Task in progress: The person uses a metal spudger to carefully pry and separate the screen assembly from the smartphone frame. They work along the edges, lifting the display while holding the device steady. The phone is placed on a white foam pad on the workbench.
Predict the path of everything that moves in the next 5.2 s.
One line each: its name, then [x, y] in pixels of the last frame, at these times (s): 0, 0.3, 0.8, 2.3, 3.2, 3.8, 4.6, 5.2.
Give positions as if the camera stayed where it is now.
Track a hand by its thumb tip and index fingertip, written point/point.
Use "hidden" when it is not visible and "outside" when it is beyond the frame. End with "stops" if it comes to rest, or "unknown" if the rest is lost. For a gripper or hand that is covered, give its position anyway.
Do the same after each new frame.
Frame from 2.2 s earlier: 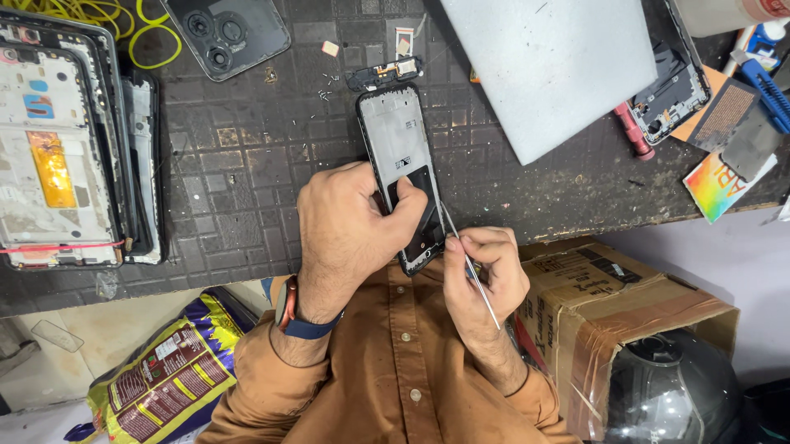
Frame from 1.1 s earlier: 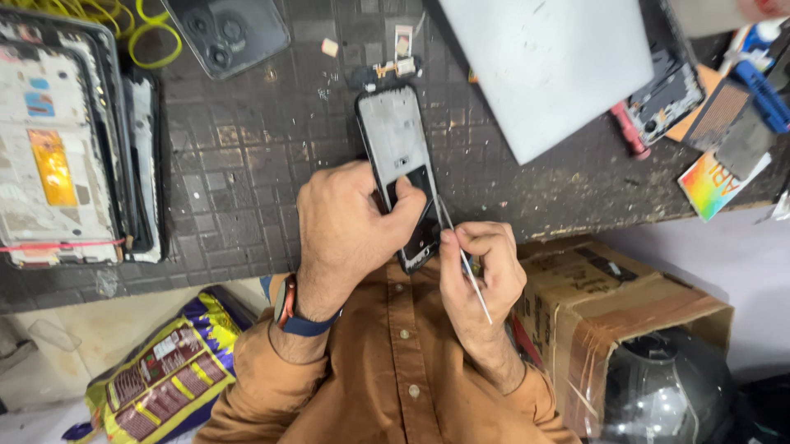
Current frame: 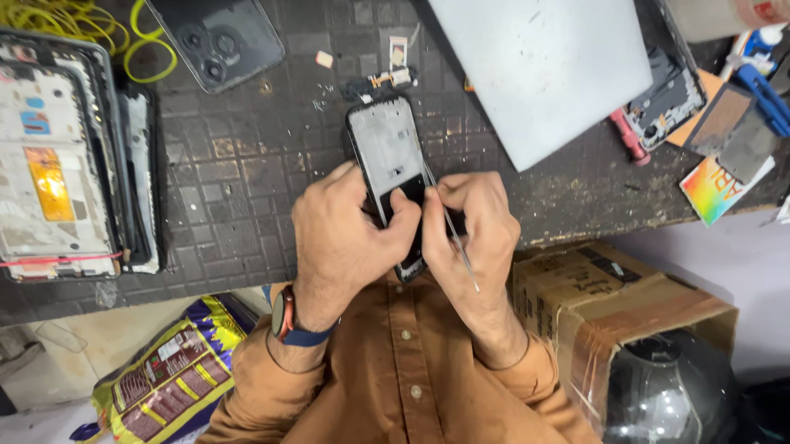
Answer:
black-rimmed silver phone frame with black patch: [395, 185] [399, 182] [394, 180] [389, 169] [388, 183] [408, 280] [359, 261] [376, 225]
thin metal spudger tool: [452, 228] [449, 222] [447, 227] [447, 171] [531, 126] [465, 166] [475, 189] [511, 248]
left hand: [401, 191]/[388, 181] [403, 190]/[389, 184] [399, 183]/[386, 172] [392, 175]/[382, 162] [389, 186]/[391, 174] [393, 270]/[380, 277] [425, 278]/[372, 206] [432, 232]/[392, 165]
right hand: [435, 199]/[450, 211] [432, 191]/[447, 202] [423, 170]/[440, 181] [407, 123]/[430, 135] [487, 137]/[464, 153] [453, 185]/[444, 187] [492, 204]/[451, 198] [485, 229]/[500, 223]

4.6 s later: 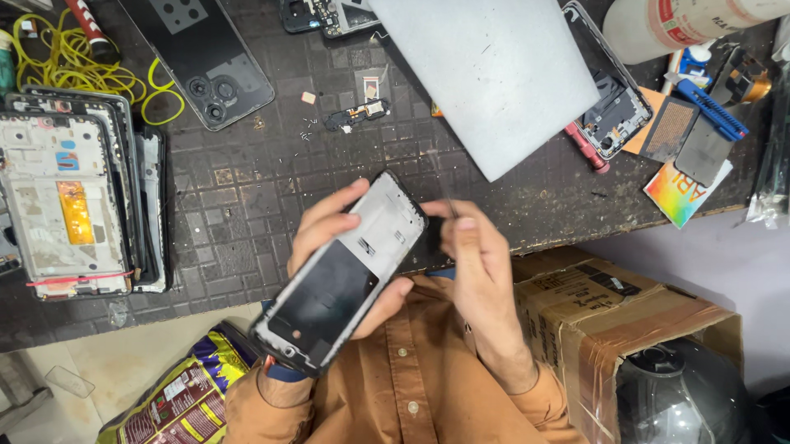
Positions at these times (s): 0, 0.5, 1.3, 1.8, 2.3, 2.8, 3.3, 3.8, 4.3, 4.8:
black-rimmed silver phone frame with black patch: [346, 269] [361, 240] [376, 246] [377, 247] [378, 247] [375, 244] [362, 231] stops
thin metal spudger tool: [449, 206] [486, 257] [466, 260] [464, 262] [466, 258] [458, 259] [452, 251] [454, 258] [459, 250] [455, 242]
left hand: [407, 285]/[353, 220] [413, 246]/[372, 187] [417, 247]/[384, 208] [416, 249]/[387, 212] [416, 250]/[389, 213] [414, 247]/[385, 210] [409, 232]/[371, 183] [406, 231]/[368, 182] [404, 235]/[371, 183] [404, 240]/[374, 187]
right hand: [464, 217]/[430, 216] [463, 242]/[475, 235] [446, 237]/[459, 241] [443, 235]/[454, 239] [444, 233]/[455, 237] [439, 229]/[448, 238] [435, 218]/[443, 228] [436, 222]/[446, 233] [434, 218]/[447, 226] [430, 215]/[442, 223]

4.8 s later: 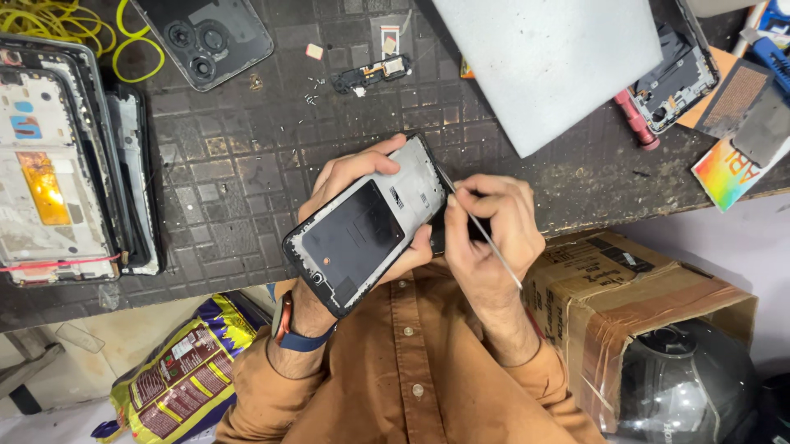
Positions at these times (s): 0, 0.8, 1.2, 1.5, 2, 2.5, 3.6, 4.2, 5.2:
black-rimmed silver phone frame with black patch: [372, 220] [372, 224] [371, 230] [388, 235] [379, 251] [379, 258] [400, 205] [393, 203] [391, 204]
thin metal spudger tool: [481, 229] [484, 207] [490, 186] [513, 170] [526, 174] [532, 176] [541, 285] [535, 277] [516, 290]
left hand: [424, 227]/[393, 165] [425, 231]/[397, 167] [423, 238]/[393, 167] [440, 250]/[416, 180] [433, 265]/[422, 186] [423, 272]/[424, 201] [410, 200]/[392, 226] [404, 201]/[392, 220] [400, 198]/[391, 222]
right hand: [454, 197]/[469, 208] [455, 178]/[470, 184] [451, 160]/[467, 169] [468, 149]/[486, 153] [490, 180]/[493, 161] [495, 180]/[496, 154] [504, 263]/[526, 259] [493, 257]/[510, 254] [478, 257]/[493, 259]

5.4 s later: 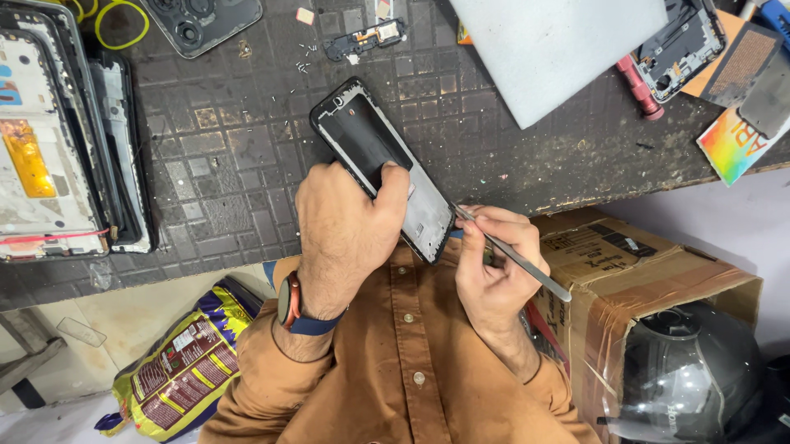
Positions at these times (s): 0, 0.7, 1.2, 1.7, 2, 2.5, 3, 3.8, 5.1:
black-rimmed silver phone frame with black patch: [384, 171] [383, 171] [377, 173] [360, 188] [361, 184] [364, 177] [361, 174] [363, 168] [364, 160]
thin metal spudger tool: [512, 254] [519, 236] [531, 244] [526, 228] [517, 223] [520, 207] [510, 197] [500, 190] [528, 126]
left hand: [393, 164]/[382, 193] [389, 161]/[378, 191] [385, 169]/[379, 185] [394, 180]/[387, 175] [394, 178]/[391, 176] [393, 176]/[387, 169] [389, 177]/[381, 169] [391, 173]/[383, 165] [403, 175]/[388, 166]
right hand: [469, 223]/[487, 222] [472, 223]/[482, 220] [481, 222]/[499, 217] [477, 212]/[488, 204] [467, 208]/[478, 204] [470, 187]/[480, 182] [465, 167]/[481, 166] [454, 152]/[474, 156] [497, 137]/[502, 123]

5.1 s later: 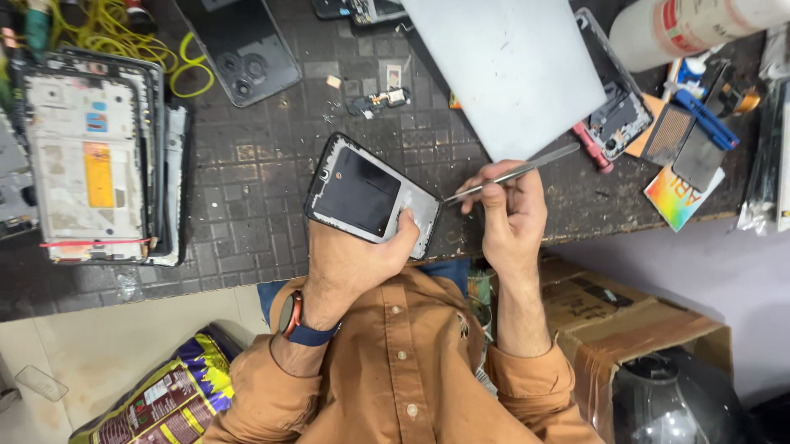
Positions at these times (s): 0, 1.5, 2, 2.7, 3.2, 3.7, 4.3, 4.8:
black-rimmed silver phone frame with black patch: [377, 197] [373, 176] [368, 176] [367, 172] stops
thin metal spudger tool: [510, 175] [509, 178] [502, 198] [495, 199] [493, 197] [494, 198] [466, 227] [466, 227]
left hand: [409, 210]/[396, 203] [402, 194]/[386, 202] [396, 190]/[386, 191] [397, 189]/[382, 184] [399, 191]/[383, 185] [402, 191]/[381, 184] [404, 191]/[385, 191] [405, 191]/[385, 193]
right hand: [485, 184]/[489, 172] [474, 185]/[477, 180] [468, 195]/[476, 191] [466, 197]/[469, 198] [464, 196]/[468, 195] [452, 205]/[459, 205] [433, 236]/[433, 236] [428, 237]/[425, 233]

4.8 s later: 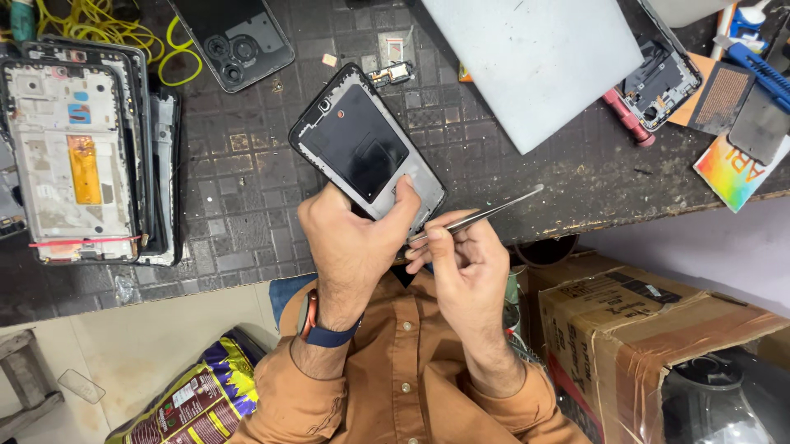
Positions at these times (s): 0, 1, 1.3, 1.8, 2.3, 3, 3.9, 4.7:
black-rimmed silver phone frame with black patch: [369, 152] [458, 263] [422, 255] [360, 167] [369, 174] stops
thin metal spudger tool: [475, 216] [545, 92] [411, 103] [591, 172] [515, 195] [513, 200] [509, 203] [531, 153]
left hand: [408, 175]/[388, 179] [362, 314]/[442, 222] [411, 246]/[408, 170] [374, 181]/[366, 169] [391, 175]/[376, 168] stops
right hand: [436, 228]/[432, 224] [520, 123]/[491, 134] [394, 156]/[388, 150] [518, 172]/[522, 139] [481, 192]/[489, 186] [473, 196]/[485, 194] [469, 201]/[477, 201] [491, 154]/[493, 151]

